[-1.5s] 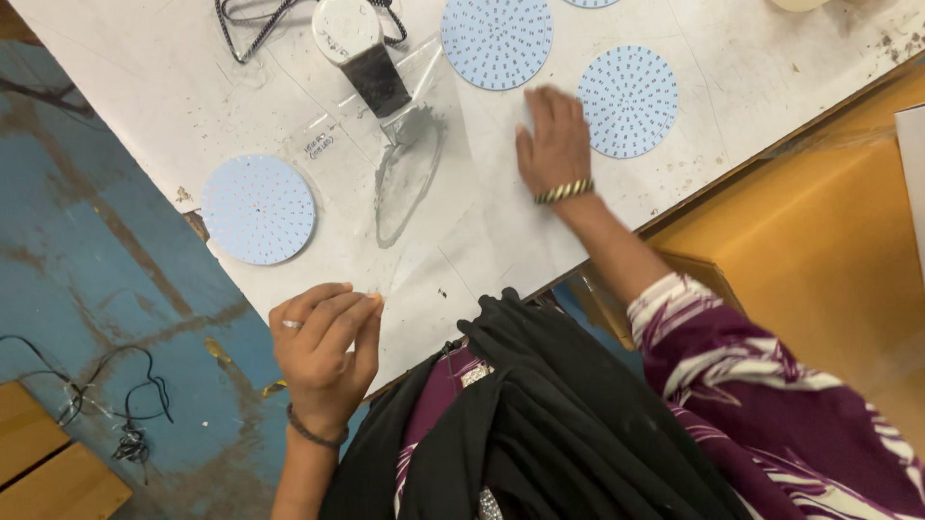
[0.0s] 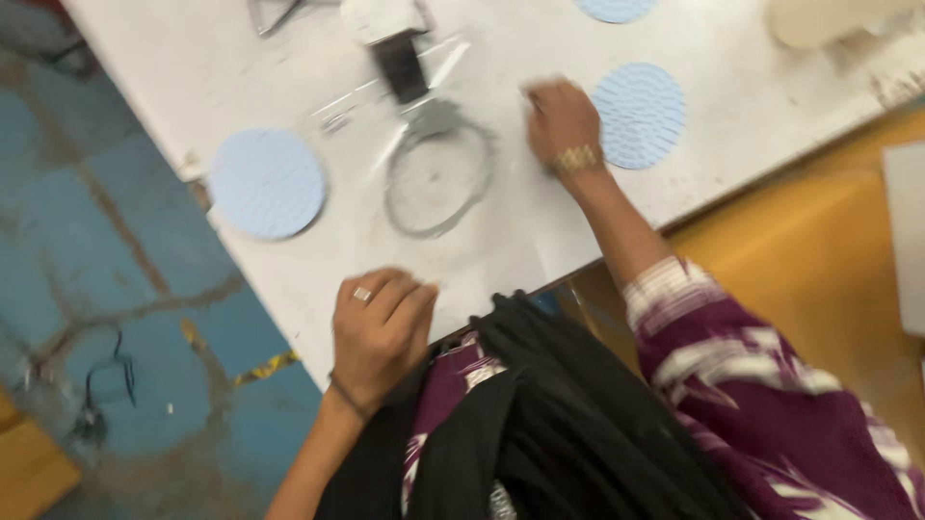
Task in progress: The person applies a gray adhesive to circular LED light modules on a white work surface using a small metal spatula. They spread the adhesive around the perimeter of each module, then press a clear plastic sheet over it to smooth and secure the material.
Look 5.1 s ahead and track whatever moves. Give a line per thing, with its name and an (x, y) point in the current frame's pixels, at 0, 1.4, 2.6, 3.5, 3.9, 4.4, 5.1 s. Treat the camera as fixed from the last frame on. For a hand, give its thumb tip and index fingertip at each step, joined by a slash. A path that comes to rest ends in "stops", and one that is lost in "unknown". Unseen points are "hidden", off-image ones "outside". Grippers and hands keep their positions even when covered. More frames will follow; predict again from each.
clear plastic stencil sheet with gray ring: (438, 176) hidden (460, 202) (477, 227) (459, 206) (466, 193) (467, 197)
round pale blue LED board: hidden (471, 244) (458, 263) (458, 263) (455, 202) (452, 213) (450, 203)
left hand: (433, 289)/(431, 285) (434, 241)/(435, 239) (455, 327)/(459, 285) (403, 271)/(416, 251) (441, 299)/(450, 282) (453, 305)/(455, 288) (452, 306)/(455, 290)
right hand: (539, 107)/(530, 93) (470, 258)/(500, 198) (603, 238)/(613, 193) (603, 189)/(569, 188) (498, 237)/(509, 194) (512, 236)/(513, 190) (504, 216)/(504, 165)

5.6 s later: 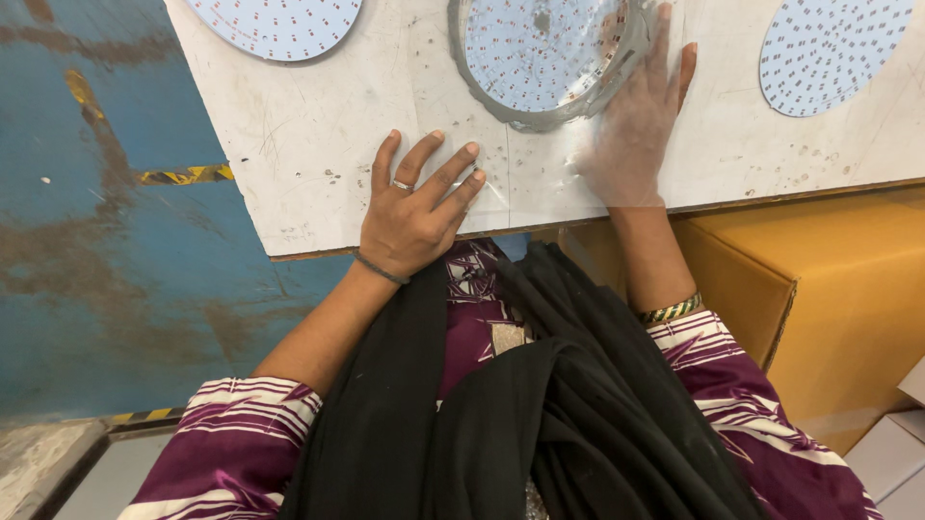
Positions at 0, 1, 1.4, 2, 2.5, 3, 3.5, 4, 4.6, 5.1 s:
clear plastic stencil sheet with gray ring: (542, 48) (542, 51) (544, 55) (573, 49) (545, 58) (543, 62) (544, 64) (544, 61) (544, 51) (542, 37)
round pale blue LED board: (536, 38) (535, 41) (533, 49) (548, 65) (545, 55) (536, 59) (539, 52) (538, 52) (541, 40) (537, 27)
left hand: (466, 196)/(477, 177) (465, 199)/(478, 179) (472, 202)/(483, 182) (456, 121)/(482, 83) (462, 201)/(481, 184) stops
right hand: (588, 98)/(620, 17) (569, 97)/(614, 29) (571, 100)/(610, 27) (576, 89)/(607, 46) (616, 106)/(640, 39) (620, 103)/(665, 23) (646, 61)/(681, 27) (620, 56)/(662, 12) (635, 49)/outside (631, 47)/outside

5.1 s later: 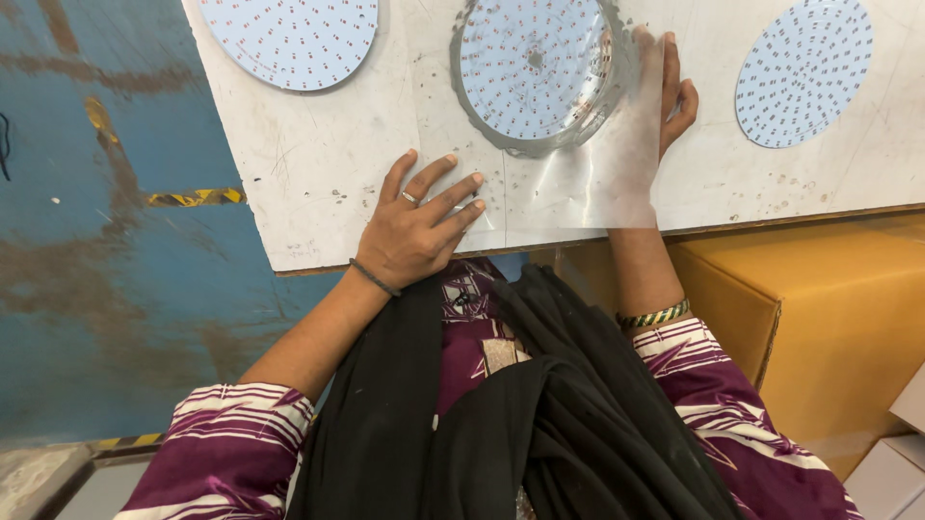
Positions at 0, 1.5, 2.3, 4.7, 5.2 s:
clear plastic stencil sheet with gray ring: (538, 72) (537, 90) (542, 73) (555, 79) (549, 83)
round pale blue LED board: (533, 64) (530, 77) (535, 60) (552, 72) (552, 72)
left hand: (460, 224)/(478, 207) (463, 223)/(478, 212) (465, 225)/(480, 209) (486, 242)/(503, 219) (481, 241)/(498, 219)
right hand: (621, 82)/(644, 38) (612, 91)/(644, 50) (601, 95)/(646, 42) unknown

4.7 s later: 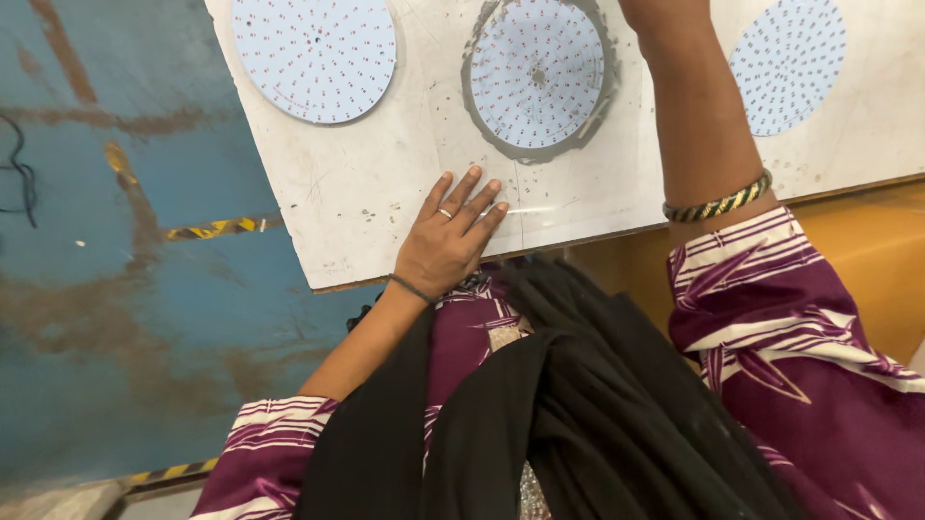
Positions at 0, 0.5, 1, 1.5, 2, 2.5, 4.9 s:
round pale blue LED board: (538, 74) (538, 74) (538, 74) (538, 74) (537, 74) (539, 75) (491, 122)

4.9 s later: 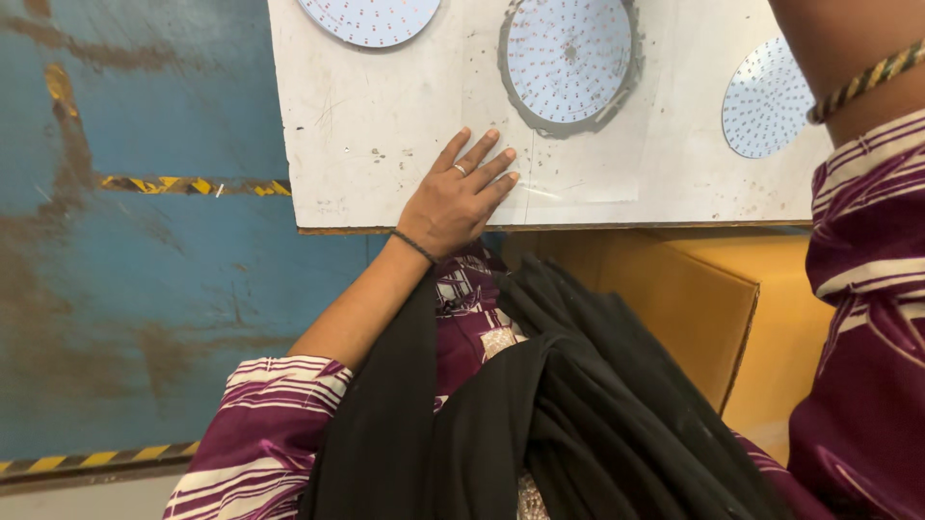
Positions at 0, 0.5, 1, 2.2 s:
clear plastic stencil sheet with gray ring: (569, 59) (568, 66) (562, 89) (571, 64)
small metal spatula: hidden hidden (520, 60) (596, 37)

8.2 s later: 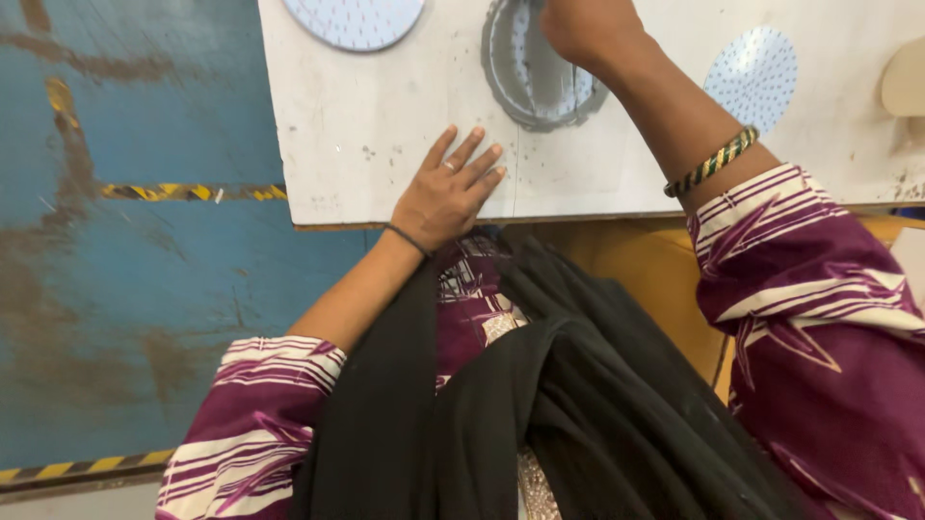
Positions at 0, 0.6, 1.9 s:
small metal spatula: hidden (571, 130) outside
right hand: (552, 9)/(546, 9) (603, 125)/(563, 121) (602, 7)/outside

